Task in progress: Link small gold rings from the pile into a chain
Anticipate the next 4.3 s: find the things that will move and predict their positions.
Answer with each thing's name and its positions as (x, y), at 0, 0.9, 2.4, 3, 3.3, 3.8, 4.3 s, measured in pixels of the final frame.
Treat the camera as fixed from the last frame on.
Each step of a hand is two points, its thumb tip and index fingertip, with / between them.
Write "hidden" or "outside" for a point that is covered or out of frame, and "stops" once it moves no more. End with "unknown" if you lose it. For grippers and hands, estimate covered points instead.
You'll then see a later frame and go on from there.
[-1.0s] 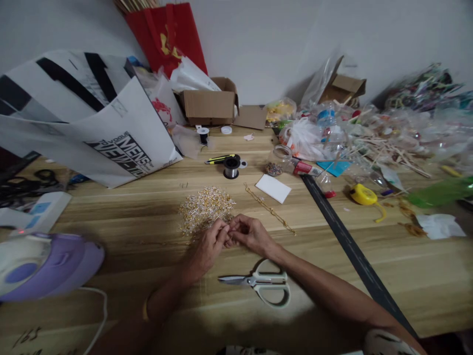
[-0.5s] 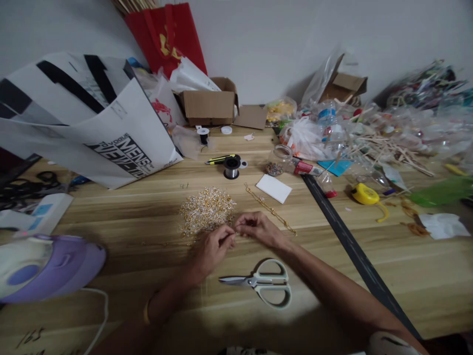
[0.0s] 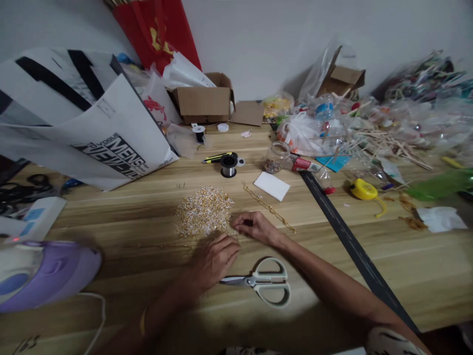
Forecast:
thin gold chain with beads: (238, 240) (226, 250) stops
left hand: (238, 252)/(241, 255) (213, 228)/(215, 231) (215, 225)/(220, 229) (222, 229)/(222, 234) stops

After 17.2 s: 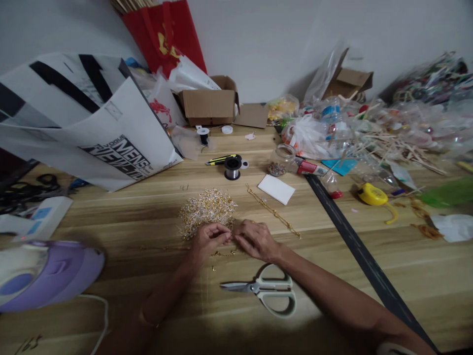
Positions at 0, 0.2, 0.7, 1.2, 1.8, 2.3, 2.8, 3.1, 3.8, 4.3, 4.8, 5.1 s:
right hand: (238, 237)/(237, 238) (238, 237)/(237, 238) (237, 237)/(235, 237) (236, 238)/(234, 237) (236, 235)/(234, 236) (236, 235)/(234, 235) (235, 236)/(235, 237) (234, 233)/(236, 235) (234, 232)/(236, 235) (235, 229)/(236, 233) (236, 226)/(239, 229) (238, 226)/(239, 229)

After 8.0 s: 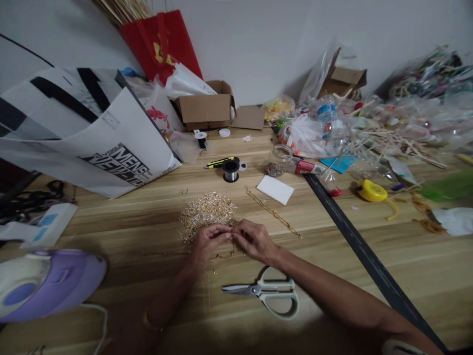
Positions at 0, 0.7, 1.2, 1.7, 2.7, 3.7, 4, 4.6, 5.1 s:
right hand: (236, 235)/(235, 238) (236, 230)/(237, 232) (238, 223)/(239, 227) (239, 225)/(240, 228) (238, 226)/(240, 229) (236, 230)/(235, 232) (236, 232)/(233, 232) stops

